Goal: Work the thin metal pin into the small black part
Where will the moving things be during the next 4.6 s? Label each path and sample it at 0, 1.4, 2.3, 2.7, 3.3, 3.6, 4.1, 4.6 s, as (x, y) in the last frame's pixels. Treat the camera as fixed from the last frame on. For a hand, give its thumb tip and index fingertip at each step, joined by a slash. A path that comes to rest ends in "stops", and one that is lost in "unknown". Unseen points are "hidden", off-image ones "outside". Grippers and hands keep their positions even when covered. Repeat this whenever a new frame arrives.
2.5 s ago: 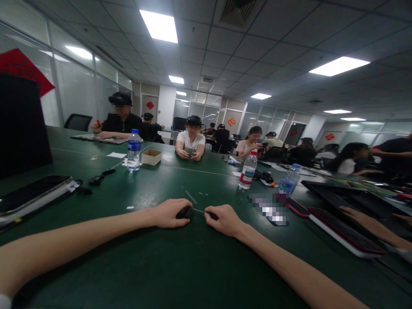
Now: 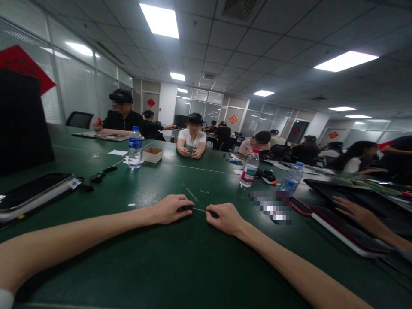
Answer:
left hand: (211, 210)/(217, 203) (210, 215)/(216, 210) (210, 213)/(215, 208) (210, 214)/(216, 209) (210, 213)/(216, 208) (211, 214)/(216, 209) (212, 215)/(215, 211) (212, 217)/(215, 213)

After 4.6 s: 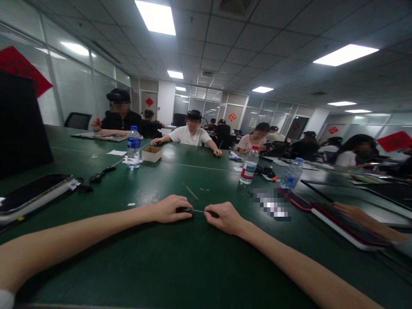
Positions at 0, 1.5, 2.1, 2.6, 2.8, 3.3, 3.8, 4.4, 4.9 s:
left hand: (212, 214)/(215, 210) (211, 206)/(211, 206) (213, 204)/(212, 199) (213, 199)/(213, 200) (213, 200)/(211, 201) (212, 200)/(208, 200) (211, 207)/(210, 201) stops

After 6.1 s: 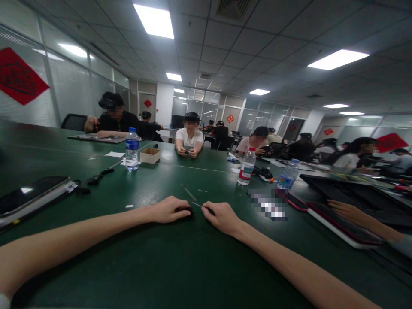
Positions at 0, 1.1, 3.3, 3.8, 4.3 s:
small screwdriver with thin metal shaft: (206, 208) (207, 206) (206, 207) (203, 209) (195, 216)
black computer mouse: (182, 209) (177, 203) hidden hidden outside
left hand: (211, 212)/(212, 211) (208, 199)/(210, 197) unknown
right hand: (224, 207)/(223, 208) (224, 205)/(224, 206) (223, 206)/(223, 208) (218, 211)/(219, 201) (212, 217)/(209, 212)

